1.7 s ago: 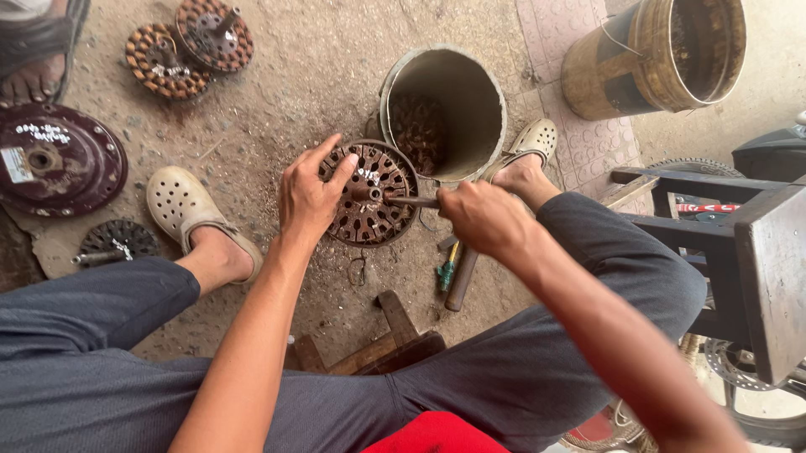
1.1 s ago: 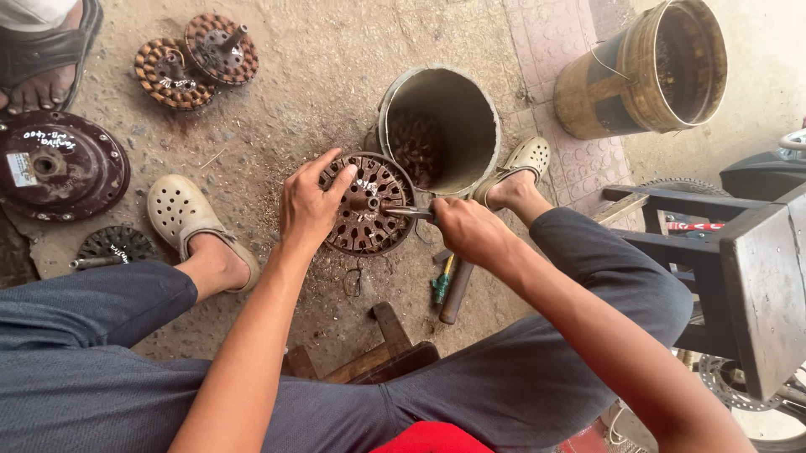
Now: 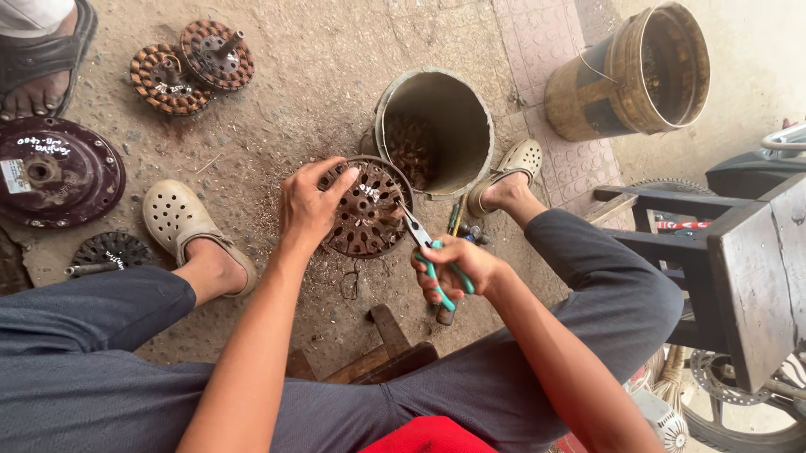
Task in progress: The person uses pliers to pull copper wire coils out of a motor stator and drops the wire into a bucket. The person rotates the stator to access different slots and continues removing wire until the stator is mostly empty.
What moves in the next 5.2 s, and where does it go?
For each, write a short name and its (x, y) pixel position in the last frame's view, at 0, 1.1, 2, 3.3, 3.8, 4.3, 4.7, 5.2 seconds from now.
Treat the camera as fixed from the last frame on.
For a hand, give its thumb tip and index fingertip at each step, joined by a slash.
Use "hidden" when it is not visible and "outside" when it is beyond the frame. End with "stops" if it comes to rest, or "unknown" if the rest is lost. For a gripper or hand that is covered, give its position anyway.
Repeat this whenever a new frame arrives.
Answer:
green-handled long-nose pliers: (427, 248) (439, 266) (493, 240) (488, 245) (482, 242) (468, 242) (471, 240) (424, 278)
left hand: (355, 172)/(342, 162) (359, 174)/(344, 163) (355, 168)/(348, 156) (344, 239)/(334, 242) (360, 242)/(340, 233) (354, 268)/(339, 259) (361, 274)/(341, 261) (355, 270)/(339, 256)
right hand: (420, 251)/(426, 270) (437, 278)/(432, 281) (481, 249)/(476, 228) (469, 260)/(475, 232) (462, 257)/(468, 231) (452, 260)/(460, 230) (453, 260)/(457, 230) (417, 303)/(419, 289)

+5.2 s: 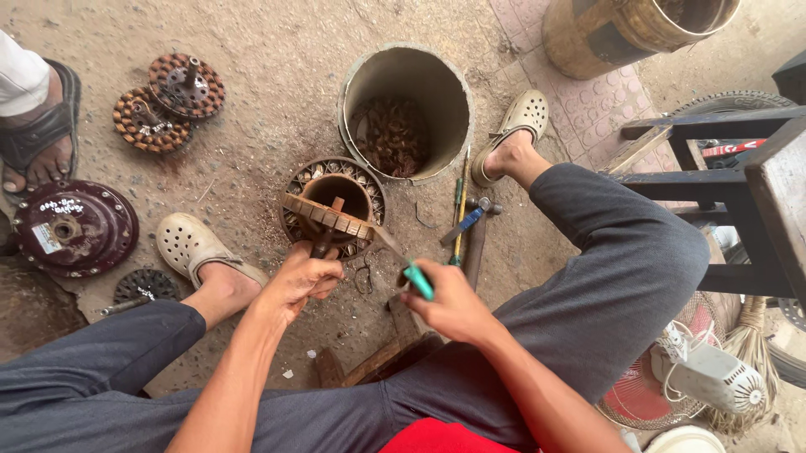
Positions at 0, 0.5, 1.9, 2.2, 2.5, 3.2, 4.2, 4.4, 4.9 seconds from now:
green-handled long-nose pliers: (409, 268) (478, 243) (497, 237) (545, 208) (515, 204) (489, 224) (436, 272) (429, 307) (422, 332)
stripped stator with empty slots: (327, 218) (326, 221) (311, 237) outside outside (181, 363) (136, 332) (123, 322) hidden
copper-wound stator with dark hub: (186, 86) (186, 86) (186, 86) (186, 86) (186, 86) (186, 86) (186, 86) (186, 86) (162, 100)
left hand: (340, 272)/(320, 262) (343, 291)/(312, 280) (318, 297)/(313, 232) outside outside (186, 380)/(174, 380) (165, 129)/(142, 99) (201, 108)/(171, 89) (172, 99)/(163, 95)
right hand: (405, 294)/(406, 280) (431, 258)/(445, 247) (496, 269)/(503, 252) (509, 244)/(519, 238) (484, 240)/(495, 236) (478, 257)/(499, 232) (432, 270)/(442, 241) (465, 185)/(468, 164) (479, 180)/(479, 167)

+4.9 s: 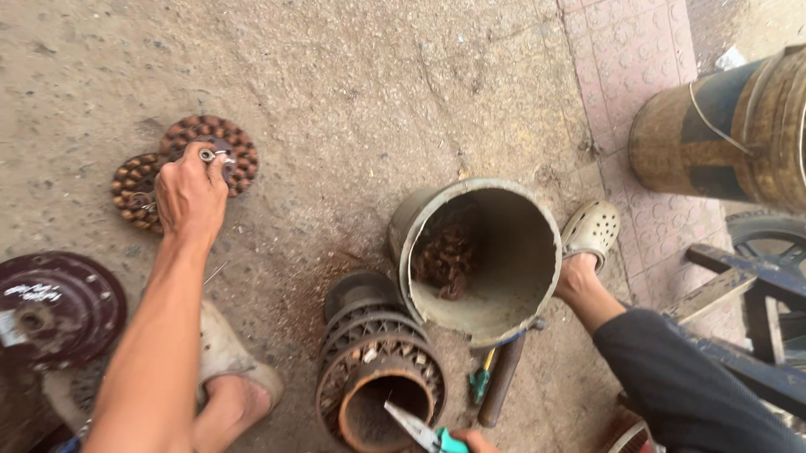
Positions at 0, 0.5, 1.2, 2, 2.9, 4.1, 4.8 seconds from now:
green-handled long-nose pliers: (436, 439) (465, 436) (465, 447) (445, 426) (442, 410) (462, 402) (538, 345)
copper-wound stator with dark hub: (210, 156) (369, 339) (389, 350) (386, 340) (389, 333) (387, 325) (386, 326)
left hand: (222, 157)/(213, 150) (371, 364)/(373, 337) (362, 321)/(365, 293) (394, 308)/(368, 278) (394, 300)/(371, 272) stops
right hand: (531, 285)/(532, 265) outside outside/(465, 428) outside/(442, 423) (450, 421)/(436, 383) (462, 421)/(471, 401) (524, 361)/(519, 352)

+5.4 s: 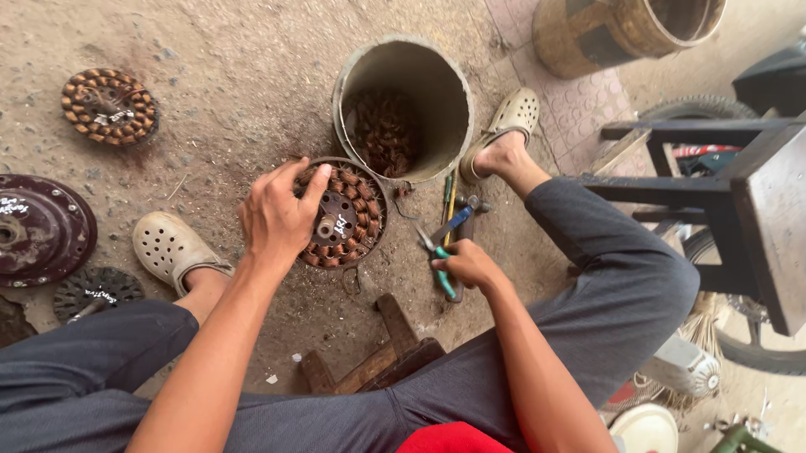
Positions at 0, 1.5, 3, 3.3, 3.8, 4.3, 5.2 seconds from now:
green-handled long-nose pliers: (437, 255) (423, 229) (424, 260) (422, 253) (411, 238) stops
right hand: (436, 256)/(438, 252) (417, 208)/(421, 207) (427, 276)/(417, 232) (426, 268)/(415, 230) (436, 246)/(418, 225) (414, 239)/(399, 217) (424, 253)/(404, 226)

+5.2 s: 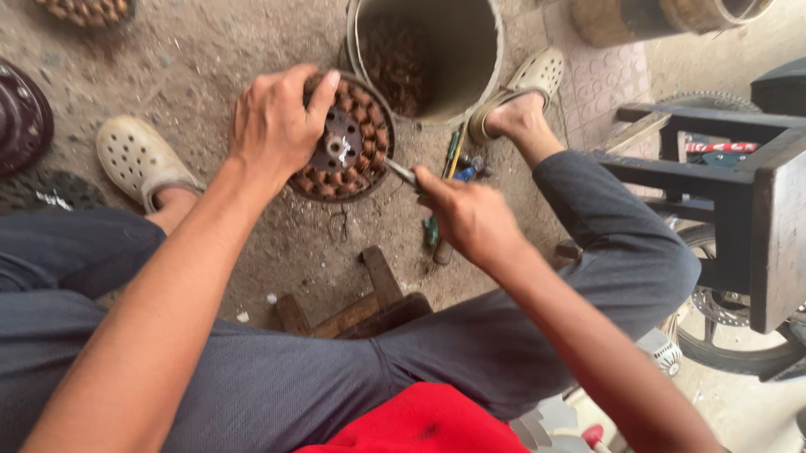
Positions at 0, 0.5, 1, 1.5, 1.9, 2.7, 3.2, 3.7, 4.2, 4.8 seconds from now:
green-handled long-nose pliers: (414, 181) (419, 187) (420, 194) (405, 199) (397, 227) (389, 218) (386, 219) (416, 192) (453, 214) (461, 148)
copper-wound stator with dark hub: (334, 138) (352, 146) (350, 155) (333, 152) (328, 156) (333, 146) (333, 144) (334, 142) (334, 141) (330, 135)
small clump of copper wire: hidden hidden hidden hidden hidden (375, 155) (384, 163) (382, 152) (454, 147) (434, 111)
left hand: (330, 76)/(316, 76) (355, 82)/(331, 97) (355, 92)/(338, 102) (322, 81)/(300, 85) (314, 70)/(300, 81) (311, 63)/(304, 90) (313, 60)/(306, 85) (313, 60)/(307, 93) (310, 60)/(306, 98) (302, 51)/(300, 88)
right hand: (432, 201)/(415, 167) (423, 195)/(417, 169) (398, 207)/(417, 207) (408, 219)/(418, 211) (393, 240)/(385, 235) (406, 202)/(376, 241) (365, 241)/(372, 238) (421, 209)/(430, 179) (450, 223)/(430, 221) (468, 183)/(479, 137)

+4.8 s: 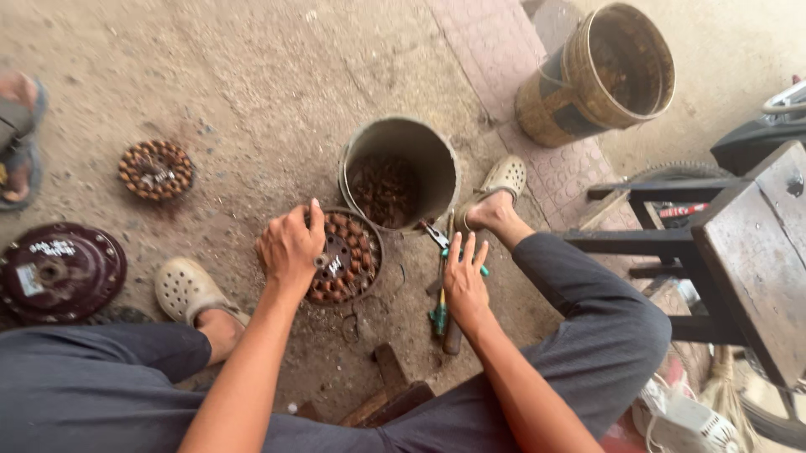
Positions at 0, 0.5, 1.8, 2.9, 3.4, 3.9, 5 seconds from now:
green-handled long-nose pliers: (448, 248) (445, 248) (466, 227) (411, 295) (413, 286) (412, 273) (405, 266)
small clump of copper wire: (421, 223) (416, 229) (435, 209) hidden hidden hidden hidden
right hand: (460, 276)/(461, 237) (442, 263)/(456, 265) (475, 245)/(474, 209) (412, 322)/(400, 287) (418, 307)/(408, 276) (442, 276)/(431, 271) (422, 270)/(412, 263)

